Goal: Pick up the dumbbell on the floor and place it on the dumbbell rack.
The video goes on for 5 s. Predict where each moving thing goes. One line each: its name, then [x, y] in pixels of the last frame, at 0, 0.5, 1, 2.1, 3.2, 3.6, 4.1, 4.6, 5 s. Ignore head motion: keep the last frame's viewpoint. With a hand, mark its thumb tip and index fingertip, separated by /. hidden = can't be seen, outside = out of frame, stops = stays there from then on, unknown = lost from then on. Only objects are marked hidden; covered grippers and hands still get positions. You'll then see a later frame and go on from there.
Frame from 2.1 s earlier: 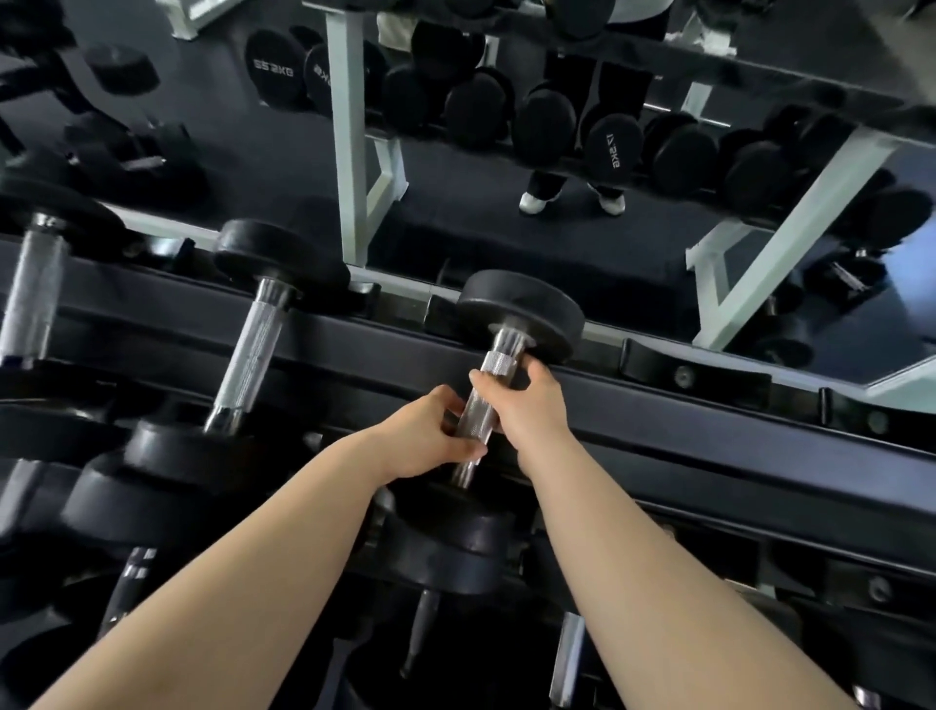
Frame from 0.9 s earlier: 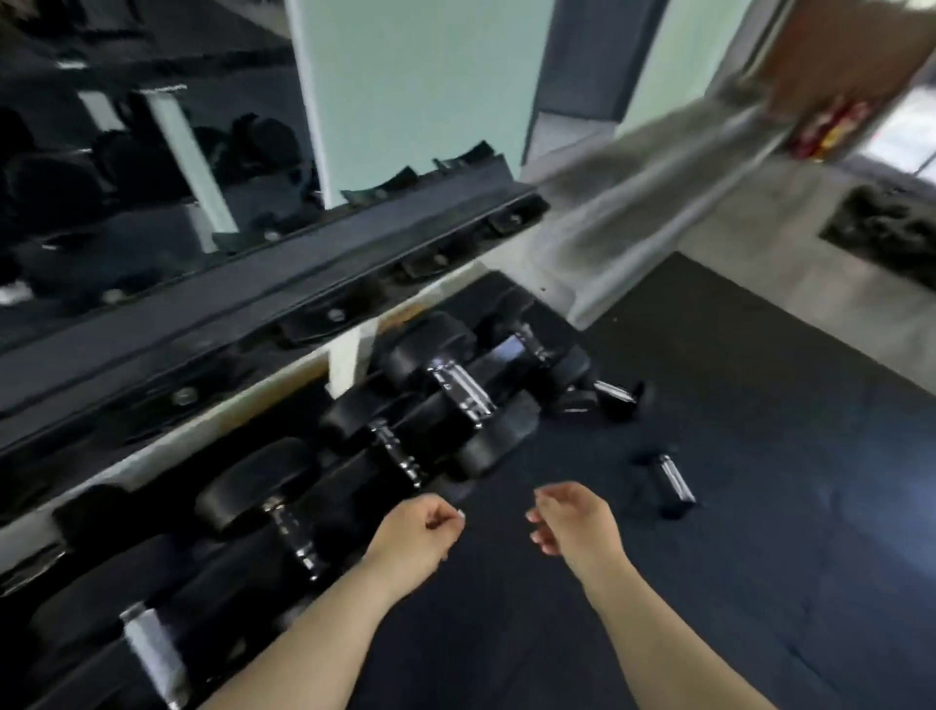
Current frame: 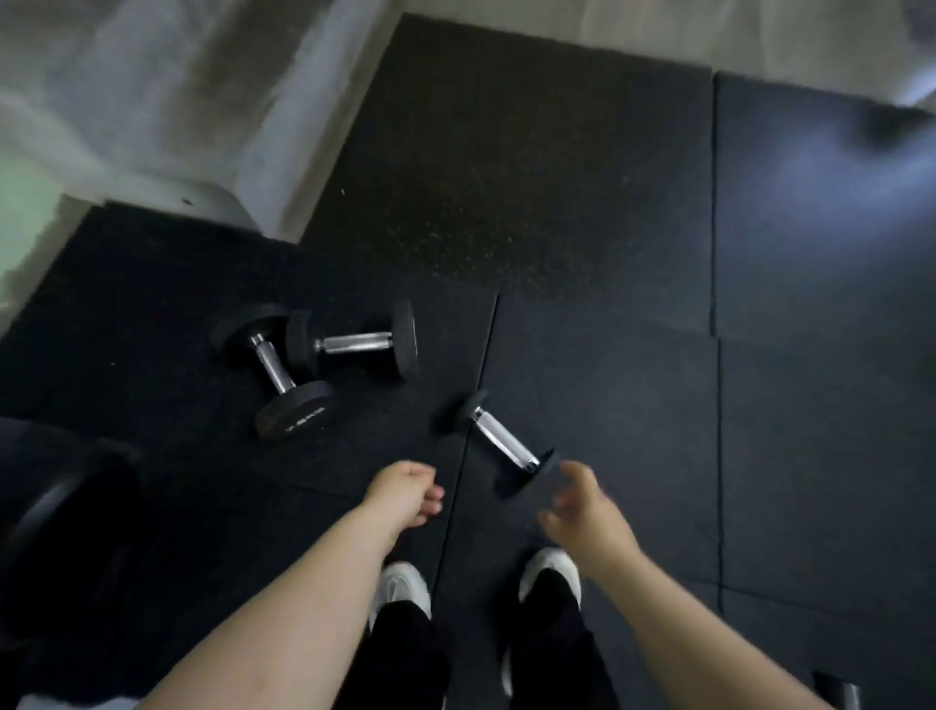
left hand: [430, 472]/[441, 469] [496, 419]/[488, 422] [494, 423]/[492, 417] unknown
right hand: [543, 506]/[556, 460] [500, 458]/[512, 441] [508, 459]/[512, 448] unknown

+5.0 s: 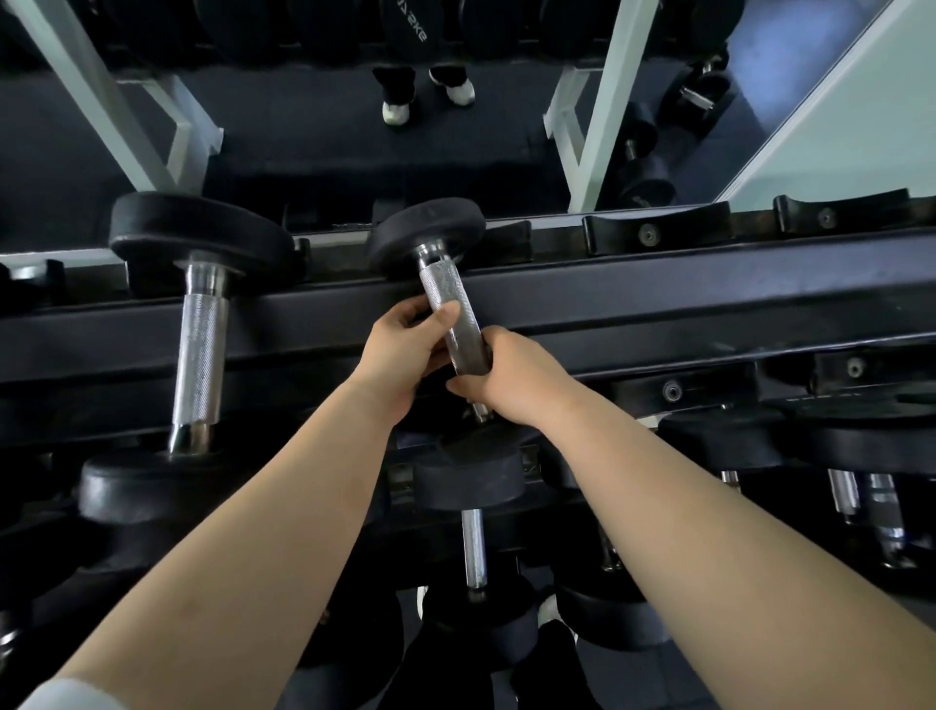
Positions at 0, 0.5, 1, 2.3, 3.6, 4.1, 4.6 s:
large black 7.5 kg dumbbell: outside outside outside outside [935, 539] outside outside
left hand: [456, 302]/[455, 296] [404, 317]/[408, 312] outside outside [931, 516]/outside outside outside
right hand: [441, 379]/[460, 348] [542, 345]/[551, 321] outside outside [935, 555]/[914, 537] outside outside

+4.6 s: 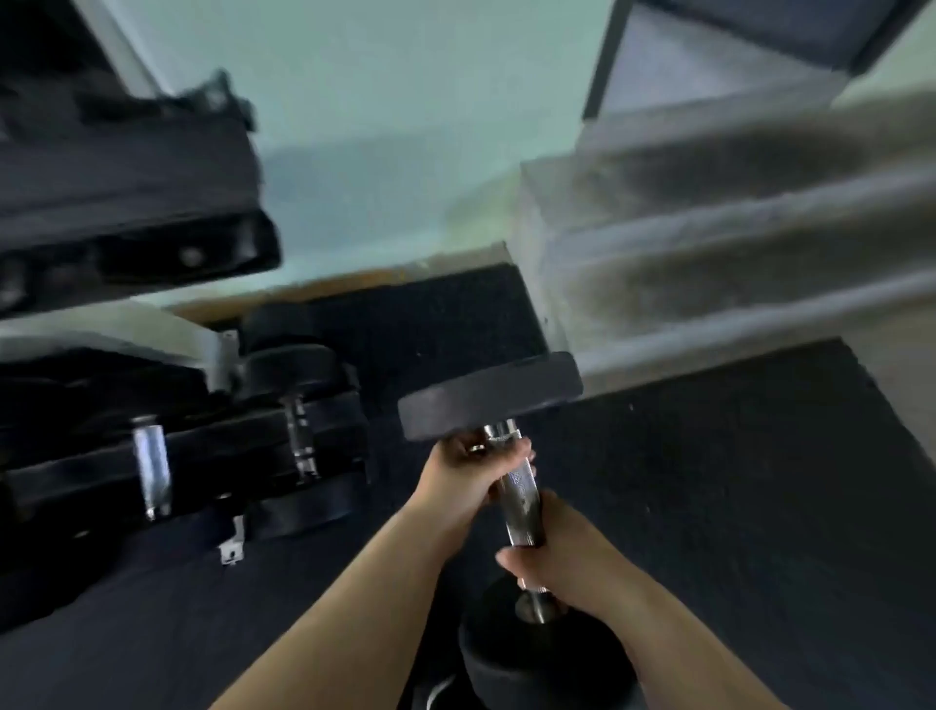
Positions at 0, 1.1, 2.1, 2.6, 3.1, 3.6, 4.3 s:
large black 7.5 kg dumbbell: [521, 509] outside outside outside outside outside hidden
left hand: [531, 445]/[529, 447] outside outside outside outside outside outside
right hand: [499, 549]/[504, 512] outside outside outside outside outside outside

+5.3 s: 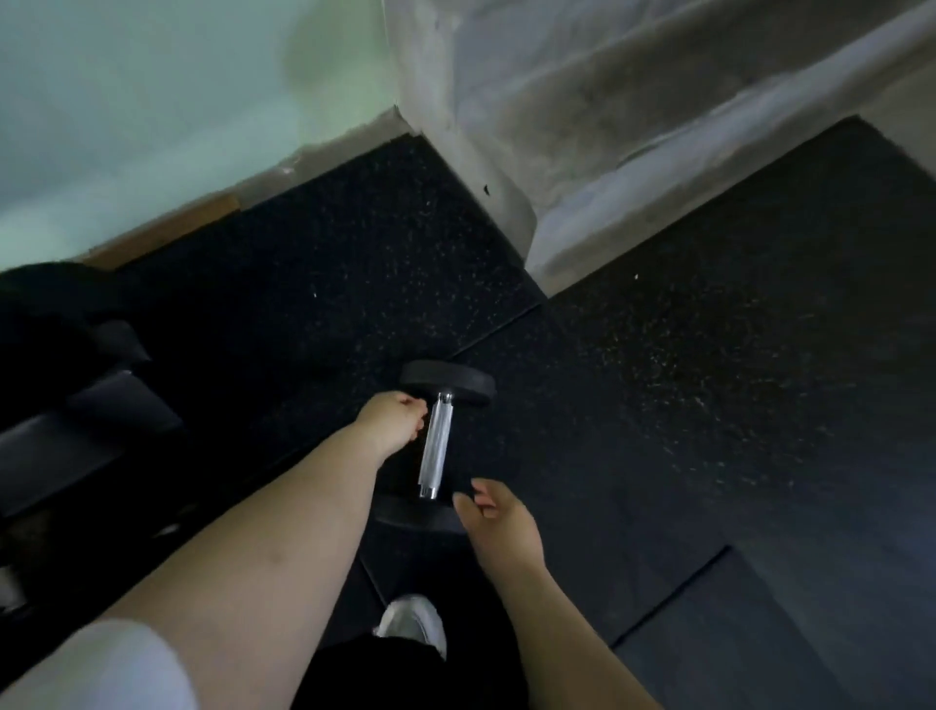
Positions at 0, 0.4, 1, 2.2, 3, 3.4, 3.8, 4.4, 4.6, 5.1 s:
large black 7.5 kg dumbbell: [436, 444] [432, 446] [451, 465] hidden hidden hidden hidden hidden hidden hidden
left hand: [426, 398]/[437, 412] [456, 420]/[451, 415] [467, 435]/[449, 416] unknown
right hand: [456, 489]/[470, 468] [409, 482]/[434, 452] [432, 508]/[441, 473] unknown

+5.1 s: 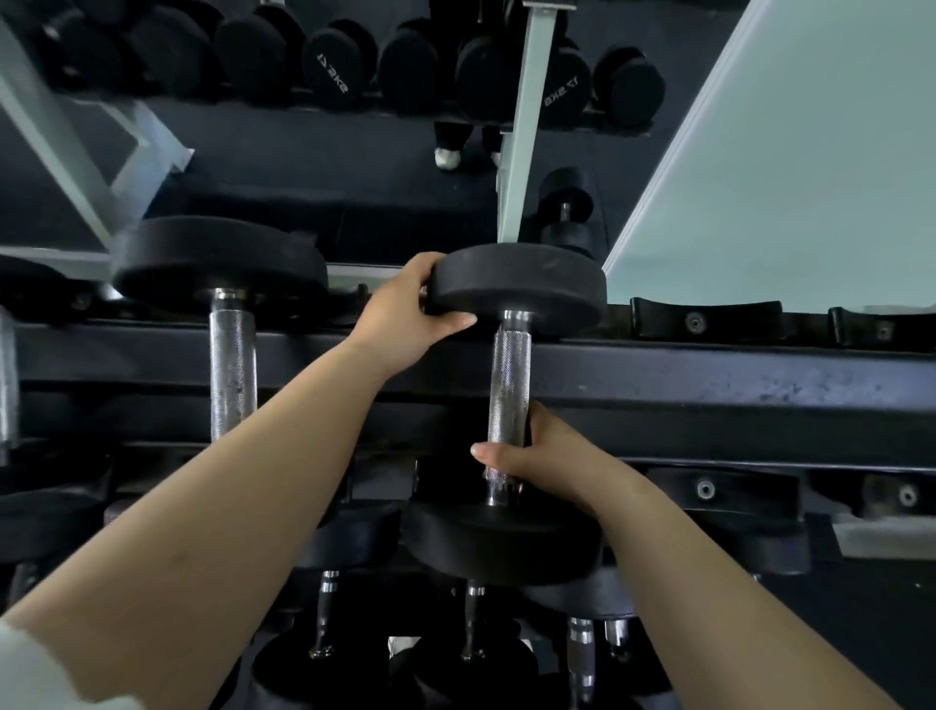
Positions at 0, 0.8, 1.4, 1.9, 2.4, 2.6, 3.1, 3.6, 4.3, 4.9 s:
small thin-headed black dumbbell: [6, 381] [6, 381] [6, 381] [6, 381] outside [27, 377] [19, 386] outside outside outside
large black 7.5 kg dumbbell: [233, 378] [234, 386] [248, 393] [248, 384] [238, 394] [238, 394] [238, 394] [238, 394] hidden hidden
left hand: [474, 320]/[456, 259] [210, 316]/[213, 306] [259, 335]/[259, 316] [62, 420]/[47, 414] outside outside outside/[4, 319] outside outside outside
right hand: [467, 442]/[485, 403] [171, 454]/[247, 413] [190, 438]/[228, 418] [191, 434]/[262, 402] outside outside/[23, 387] outside outside outside outside

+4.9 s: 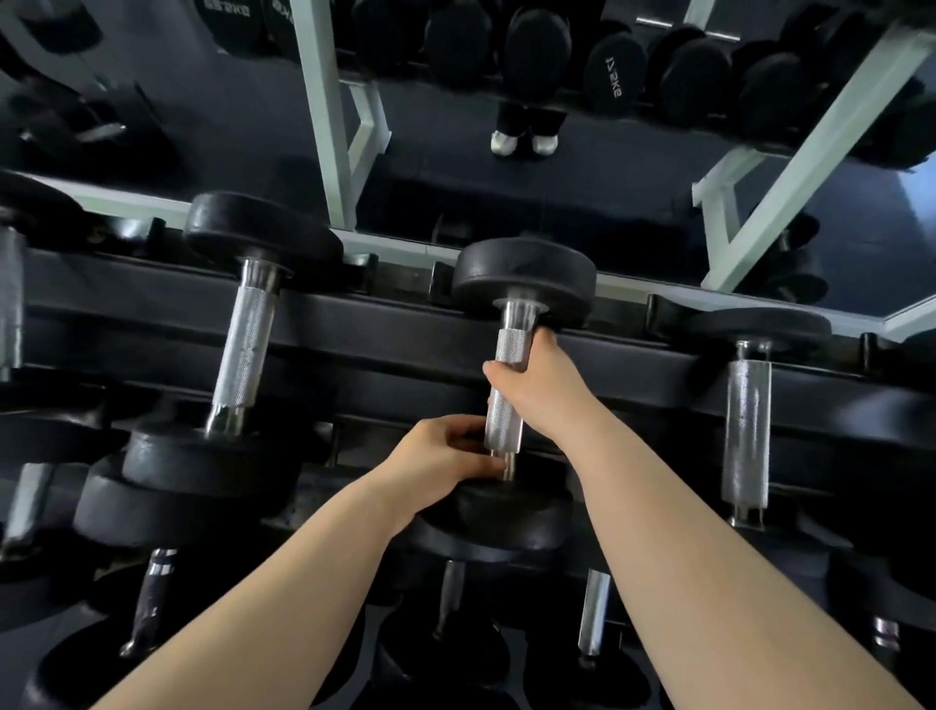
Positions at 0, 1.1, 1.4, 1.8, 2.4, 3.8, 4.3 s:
medium black dumbbell: [509, 388] [450, 392] [450, 392] [450, 392] hidden hidden hidden
medium black dumbbell: [243, 347] [234, 348] [241, 348] [225, 336] [225, 336] hidden hidden
small thin-headed black dumbbell: [7, 300] [7, 300] [7, 300] [7, 300] [3, 303] outside outside
left hand: [508, 465]/[516, 425] [139, 501]/[171, 404] [147, 484]/[175, 398] outside outside/[5, 232] outside outside
right hand: [486, 357]/[509, 334] [215, 311]/[241, 307] [213, 310]/[254, 310] outside/[18, 254] outside/[18, 309] outside outside

